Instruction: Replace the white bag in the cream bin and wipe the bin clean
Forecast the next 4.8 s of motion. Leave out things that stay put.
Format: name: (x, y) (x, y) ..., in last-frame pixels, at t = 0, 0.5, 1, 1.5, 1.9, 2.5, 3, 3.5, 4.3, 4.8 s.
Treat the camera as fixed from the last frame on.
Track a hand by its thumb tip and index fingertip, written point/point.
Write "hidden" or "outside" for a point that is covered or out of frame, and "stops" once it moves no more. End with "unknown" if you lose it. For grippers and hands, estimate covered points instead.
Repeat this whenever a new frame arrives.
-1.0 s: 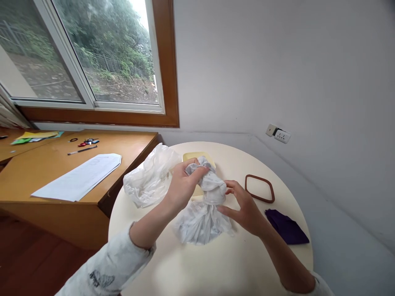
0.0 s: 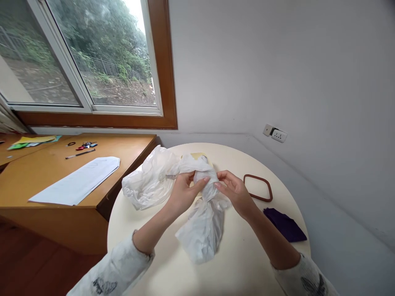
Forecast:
white plastic bag with paper scraps: (204, 210) (198, 209) (206, 204) (197, 206) (198, 206) (216, 210) (206, 201) (196, 194) (202, 214) (202, 156)
left hand: (211, 178)/(211, 177) (205, 168)/(204, 173) (206, 182)/(200, 170) (194, 175)/(194, 168) (201, 179)/(205, 174) (183, 168)/(186, 165) (180, 156)/(170, 161) (195, 159)/(194, 152) (167, 220)/(173, 222) (175, 145)/(177, 146)
right hand: (216, 185)/(214, 180) (212, 188)/(214, 189) (206, 182)/(212, 177) (211, 190)/(211, 184) (204, 193)/(205, 184) (207, 198)/(210, 198) (222, 188)/(225, 192) (216, 194)/(213, 190) (238, 204)/(234, 209) (235, 136)/(231, 140)

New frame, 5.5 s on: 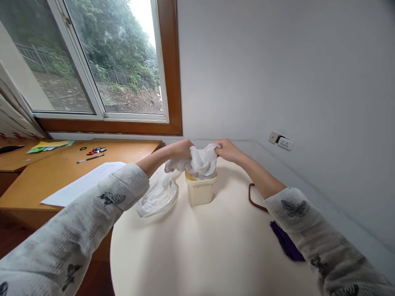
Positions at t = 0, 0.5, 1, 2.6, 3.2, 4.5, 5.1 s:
white plastic bag with paper scraps: (201, 162) (200, 165) (202, 167) (197, 174) (194, 165) (202, 157) (190, 197)
left hand: (192, 156)/(192, 158) (194, 159)/(191, 160) (198, 163)/(195, 164) (190, 172)/(193, 171) (198, 144)/(200, 146) (161, 149)/(156, 150) (164, 177)/(162, 177)
right hand: (215, 151)/(214, 154) (209, 150)/(210, 156) (207, 155)/(212, 159) unknown

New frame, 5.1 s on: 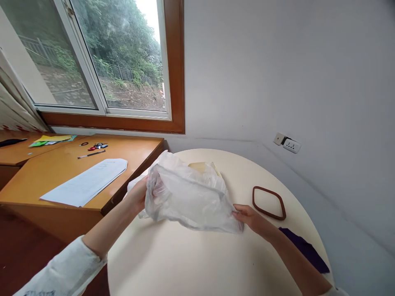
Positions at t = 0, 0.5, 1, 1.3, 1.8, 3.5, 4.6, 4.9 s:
white plastic bag with paper scraps: (193, 199) (198, 194) (189, 193) (200, 181) (194, 193) (205, 191) stops
left hand: (166, 177)/(164, 177) (174, 210)/(180, 185) (169, 180)/(170, 182) (163, 168)/(165, 170) (166, 176)/(167, 177) (190, 173)/(191, 173) (196, 175)/(189, 159) (194, 180)/(192, 160)
right hand: (234, 211)/(232, 217) (231, 170)/(223, 170) (217, 165)/(218, 172) (243, 162)/(236, 163) unknown

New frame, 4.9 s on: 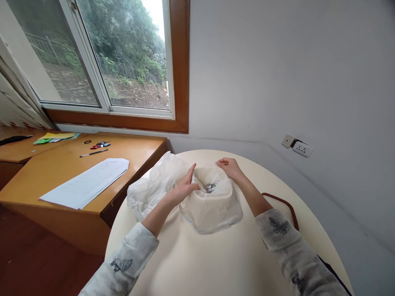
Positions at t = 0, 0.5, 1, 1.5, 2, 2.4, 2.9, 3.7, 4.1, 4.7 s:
white plastic bag with paper scraps: (211, 201) (214, 203) (210, 205) (211, 209) (208, 211) (214, 213) (220, 221) (219, 214) stops
small cream bin: (211, 197) (215, 200) (213, 203) (215, 210) stops
left hand: (198, 187)/(196, 164) (196, 172)/(203, 169) (195, 173)/(187, 184) (200, 186)/(200, 186) (207, 193)/(205, 203) (209, 169)/(208, 179) (202, 242)/(202, 242) (213, 223)/(205, 219) (214, 229)/(204, 220) (215, 198)/(211, 206)
right hand: (216, 163)/(217, 165) (217, 161)/(216, 163) (225, 185)/(226, 168) (230, 184)/(226, 174) (227, 204)/(223, 208) (231, 189)/(229, 196) (243, 212)/(239, 213) (215, 180)/(207, 172) (214, 172)/(216, 174) (233, 165)/(229, 167)

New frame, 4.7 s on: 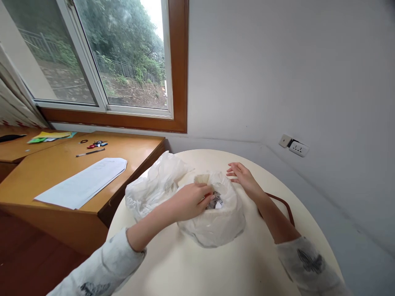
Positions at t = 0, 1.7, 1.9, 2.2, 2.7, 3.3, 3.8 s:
left hand: (213, 196)/(209, 204) (210, 178)/(209, 172) (204, 174)/(206, 174) (187, 183)/(192, 177) (191, 207)/(194, 213) (187, 219)/(187, 202) (216, 238)/(206, 223)
right hand: (231, 164)/(227, 167) (214, 196)/(219, 207) (209, 201)/(212, 205) (211, 197)/(214, 207) (205, 226)/(202, 220) (206, 228)/(205, 220) (240, 195)/(232, 182)

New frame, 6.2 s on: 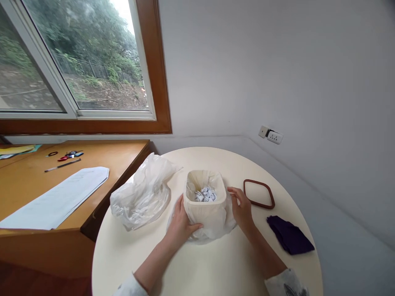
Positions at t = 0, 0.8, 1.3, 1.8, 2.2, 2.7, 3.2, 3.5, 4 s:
brown square bin rim: (259, 194) (260, 194) (256, 192) (222, 171) (203, 186) stops
right hand: (233, 197)/(228, 189) (253, 203)/(250, 200) (248, 193)/(246, 190) (215, 189)/(212, 184) (197, 204)/(194, 202) (218, 188)/(211, 178) (225, 185)/(219, 171) (224, 186)/(217, 174) (224, 188)/(215, 178)

